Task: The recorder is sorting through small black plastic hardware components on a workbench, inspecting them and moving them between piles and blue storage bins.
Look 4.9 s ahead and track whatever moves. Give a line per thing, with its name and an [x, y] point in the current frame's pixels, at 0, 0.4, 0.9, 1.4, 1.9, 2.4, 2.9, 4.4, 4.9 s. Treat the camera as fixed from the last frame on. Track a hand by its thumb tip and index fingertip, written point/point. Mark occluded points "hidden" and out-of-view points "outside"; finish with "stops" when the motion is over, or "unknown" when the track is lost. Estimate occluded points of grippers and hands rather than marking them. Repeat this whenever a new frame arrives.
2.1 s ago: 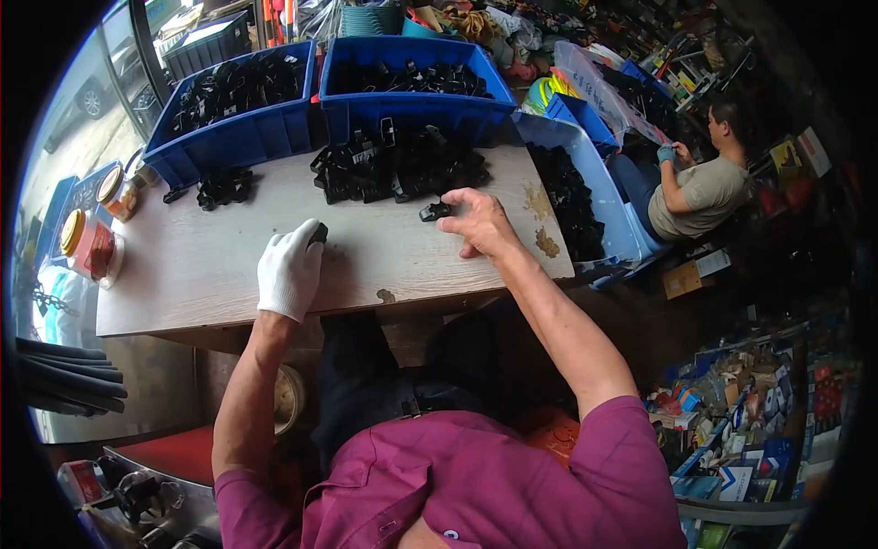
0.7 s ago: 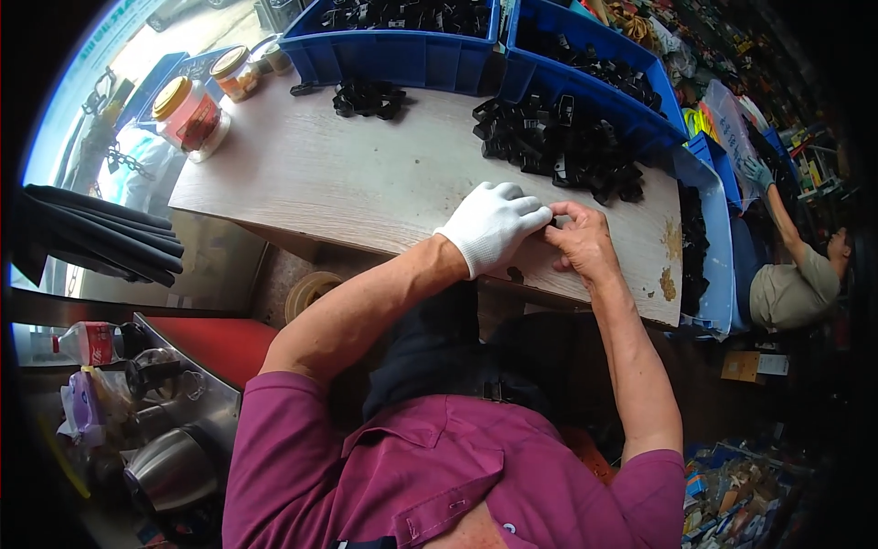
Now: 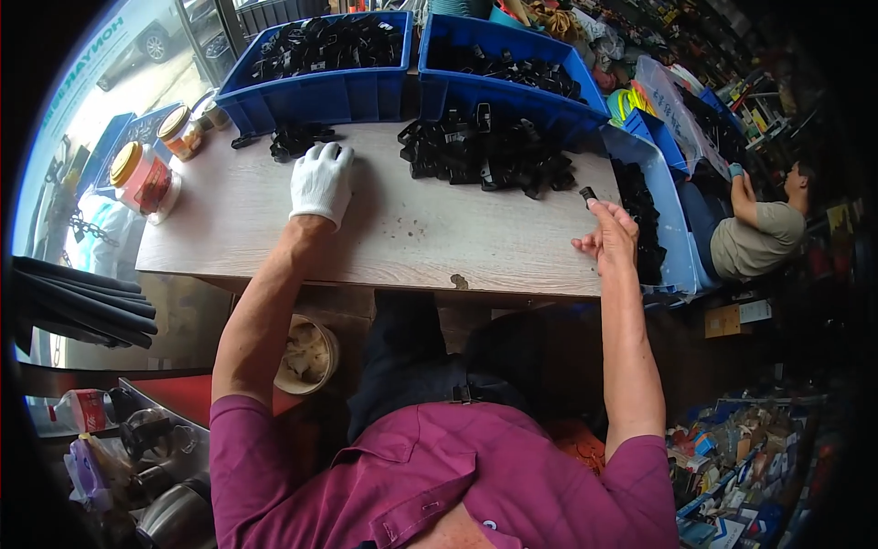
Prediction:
black plastic insert: hidden hidden [382, 178] [433, 191] [471, 196] [475, 209] [479, 213] hidden hidden
black plastic clip: hidden hidden [570, 185] [517, 206] [478, 209] [485, 210] [487, 214] [615, 212] hidden
black plastic insert: [243, 141] [243, 141] [243, 141] [243, 141] [243, 141] [243, 141] [243, 141] [253, 148] [277, 155]
left hand: [339, 170]/[346, 153] [368, 193]/[376, 186] [361, 184]/[376, 175] [429, 202]/[429, 182] [466, 208]/[470, 186] [464, 213]/[474, 193] [466, 217]/[481, 202] [246, 158]/[252, 142] [270, 164]/[271, 150]
right hand: [589, 200]/[594, 202] [572, 195]/[580, 176] [556, 189]/[569, 180] [515, 203]/[520, 206] [477, 217]/[481, 206] [476, 222]/[483, 209] [479, 226]/[484, 209] [616, 202]/[616, 207] [532, 184]/[538, 191]

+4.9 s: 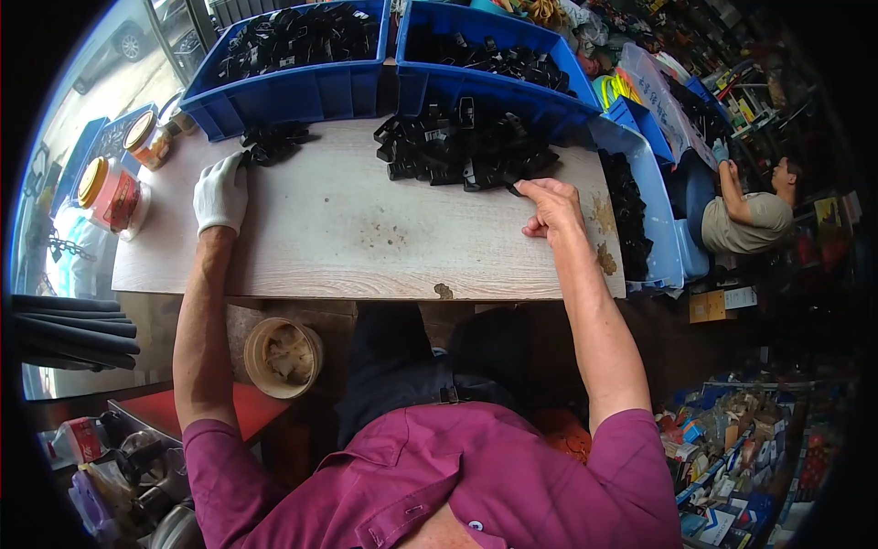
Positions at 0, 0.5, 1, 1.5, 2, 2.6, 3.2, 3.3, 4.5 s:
black plastic insert: [244, 161] [253, 165] [457, 194] hidden hidden hidden hidden hidden hidden
black plastic clip: [516, 188] [544, 198] [470, 203] [468, 222] [457, 222] [516, 198] hidden hidden hidden
black plastic insert: hidden hidden hidden hidden hidden [302, 158] [362, 180] [363, 181] [392, 191]
left hand: [239, 169]/[240, 154] [248, 173]/[246, 159] [453, 202]/[455, 184] [444, 235]/[459, 219] [438, 237]/[447, 216] [304, 165]/[294, 155] [364, 189]/[364, 186] [366, 192]/[366, 188] [388, 199]/[388, 185]
right hand: [516, 180]/[522, 186] [542, 195]/[545, 204] [466, 217]/[471, 220] [459, 234]/[454, 218] [454, 236]/[452, 219] [523, 204]/[528, 206] [521, 171]/[530, 180] [516, 168]/[525, 178] [524, 188]/[524, 193]

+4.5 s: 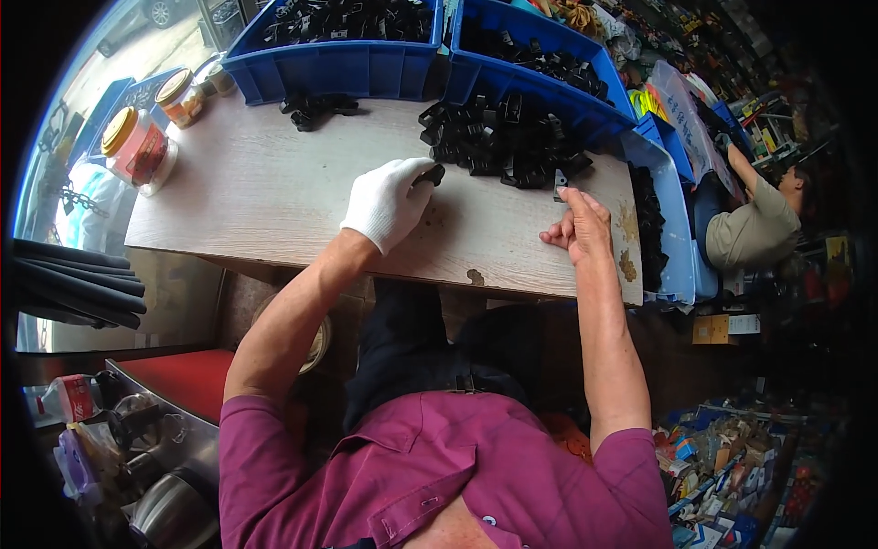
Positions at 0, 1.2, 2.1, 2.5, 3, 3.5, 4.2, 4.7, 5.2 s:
black plastic insert: [434, 174] [492, 208] hidden hidden hidden hidden hidden hidden hidden
black plastic clip: [560, 184] [501, 208] [483, 207] [488, 206] hidden hidden hidden hidden hidden
black plastic insert: hidden hidden hidden hidden [379, 177] [406, 172] [448, 182] [519, 219] [525, 217]
black plastic clip: hidden [569, 196] [569, 196] [569, 196] [569, 196] [571, 197] [567, 196] [532, 220] [535, 215]
left hand: [429, 181]/[430, 167] [480, 207]/[492, 198] [291, 99]/[297, 82] [288, 111]/[293, 101] [367, 160]/[373, 151] [391, 177]/[391, 175] [439, 192]/[446, 172] [509, 213]/[524, 206] [516, 213]/[532, 206]
right hand: [559, 188]/[557, 193] [488, 219]/[490, 206] [481, 217]/[490, 208] [483, 214]/[492, 209] [568, 199]/[571, 199] [578, 197]/[585, 207] [558, 210]/[566, 211] [527, 231]/[531, 222] [535, 231]/[533, 221]

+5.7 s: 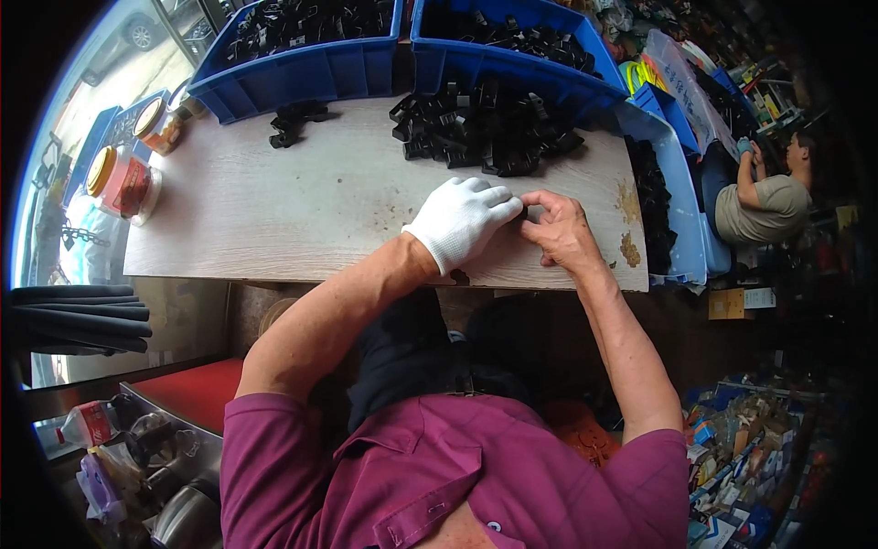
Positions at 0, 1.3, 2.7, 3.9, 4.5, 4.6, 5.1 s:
black plastic insert: hidden hidden [391, 158] [492, 181] [504, 190] [502, 194] hidden
black plastic clip: hidden hidden [521, 168] [503, 190] [512, 189] [510, 194] [507, 195]
left hand: [496, 221]/[514, 206] [440, 188]/[447, 163] [381, 164]/[382, 156] [482, 187]/[486, 169] [487, 195]/[501, 184] [486, 196]/[500, 185] [485, 209]/[498, 193]
right hand: [523, 226]/[518, 207] [521, 225]/[528, 215] [517, 175]/[527, 165] [511, 202]/[511, 171] [512, 205]/[508, 188] [510, 206]/[508, 190] [502, 207]/[501, 190]

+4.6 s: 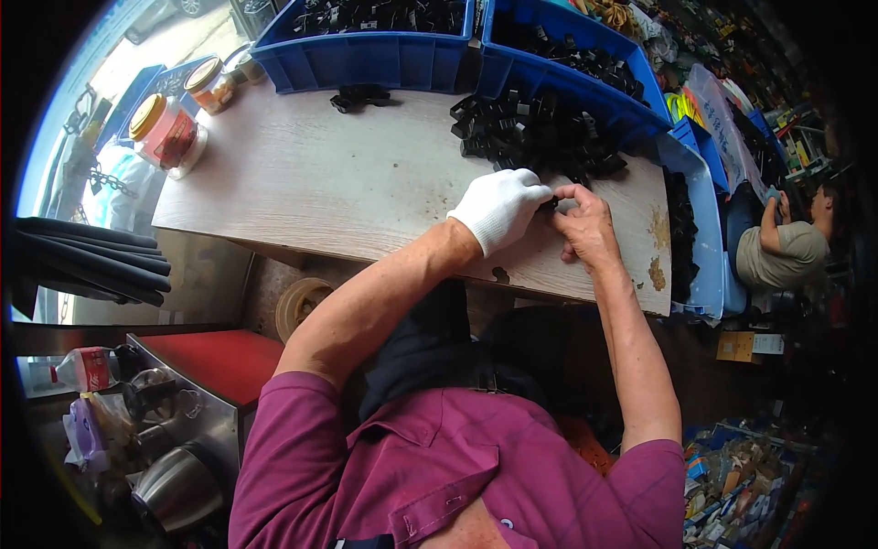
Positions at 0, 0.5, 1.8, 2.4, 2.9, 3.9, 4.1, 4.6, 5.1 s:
black plastic insert: hidden hidden [422, 147] [434, 159] [494, 198] hidden hidden hidden hidden
black plastic clip: hidden hidden [576, 178] [570, 176] [567, 189] [565, 225] [562, 223] [611, 196] hidden
black plastic insert: hidden hidden hidden hidden hidden hidden hidden [342, 112] [395, 142]
left hand: [531, 203]/[545, 194] [529, 214]/[543, 201] [408, 156]/[420, 147] [423, 167]/[432, 153] [482, 208]/[489, 185] [538, 233]/[558, 218] [535, 236]/[554, 218] [324, 125]/[339, 103] [380, 148]/[389, 133]
right hand: [552, 216]/[551, 200] [544, 215]/[544, 199] [652, 194]/[655, 198] [576, 176]/[580, 181] [568, 197]/[578, 195] [558, 234]/[553, 216] [555, 235]/[551, 218] [616, 201]/[621, 204] [598, 181]/[606, 170]

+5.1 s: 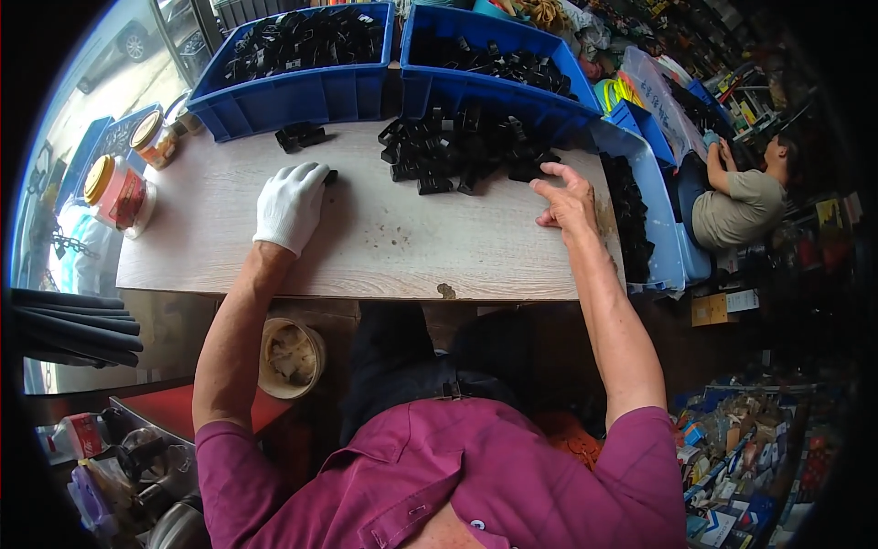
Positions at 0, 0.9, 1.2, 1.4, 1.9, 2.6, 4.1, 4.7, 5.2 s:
black plastic insert: [331, 176] [459, 184] [472, 193] [466, 213] hidden hidden hidden hidden hidden
black plastic clip: hidden [493, 193] [482, 202] [474, 213] [466, 219] hidden hidden hidden hidden
black plastic insert: hidden hidden hidden hidden hidden hidden [362, 168] [363, 167] [483, 215]
black plastic clip: hidden hidden hidden hidden hidden hidden [537, 211] [526, 215] [505, 221]
left hand: [317, 184]/[324, 168] [450, 196]/[449, 178] [463, 200]/[465, 180] [455, 215]/[468, 198] [442, 231]/[452, 215] [342, 175]/[352, 159] [353, 175]/[358, 164] [356, 175]/[360, 160] [466, 223]/[480, 203]
right hand: [534, 181]/[542, 168] [487, 203]/[496, 207] [473, 213]/[480, 212] [467, 223]/[467, 205] [459, 230]/[458, 215] [595, 172]/[599, 181] [545, 205]/[544, 211] [535, 219]/[545, 204] [509, 232]/[515, 222]

